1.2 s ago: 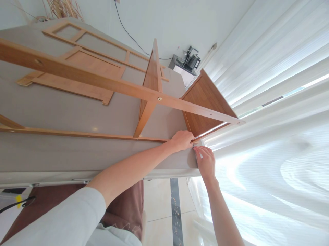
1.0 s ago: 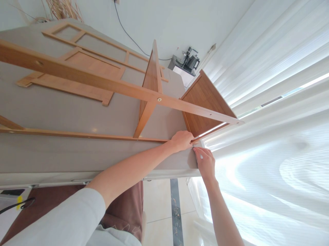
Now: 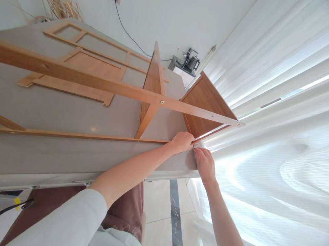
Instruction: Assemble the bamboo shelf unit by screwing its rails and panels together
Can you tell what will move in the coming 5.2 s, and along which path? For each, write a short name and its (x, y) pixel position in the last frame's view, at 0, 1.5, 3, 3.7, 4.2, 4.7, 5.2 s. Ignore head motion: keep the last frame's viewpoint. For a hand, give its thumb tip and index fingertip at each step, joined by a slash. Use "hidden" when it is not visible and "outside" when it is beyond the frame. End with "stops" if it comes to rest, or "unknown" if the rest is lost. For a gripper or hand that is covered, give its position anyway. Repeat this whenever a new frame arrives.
small metal hex key: hidden hidden (194, 147) (195, 148) (200, 151) (199, 150) (203, 146)
left hand: (194, 147)/(191, 143) (194, 147)/(191, 144) (192, 144)/(193, 136) (196, 145)/(195, 135) (197, 145)/(195, 135) (195, 145)/(195, 135) (201, 144)/(196, 135)
right hand: (197, 152)/(193, 150) (197, 151)/(194, 150) (197, 152)/(194, 150) (197, 151)/(195, 149) (201, 154)/(200, 151) (204, 150)/(204, 149) (203, 148)/(202, 148)

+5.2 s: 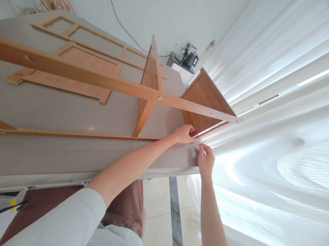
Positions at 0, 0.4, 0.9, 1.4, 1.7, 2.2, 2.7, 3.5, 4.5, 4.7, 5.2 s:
small metal hex key: (202, 143) (194, 147) stops
right hand: (202, 146)/(201, 145) (195, 147)/(196, 147) (196, 147)/(196, 149) (195, 147)/(195, 149) (195, 147)/(195, 148) (195, 147)/(195, 148) (196, 147)/(197, 147) (196, 147)/(196, 149) (197, 146)/(199, 147) (196, 147)/(197, 147) (194, 147)/(196, 147)

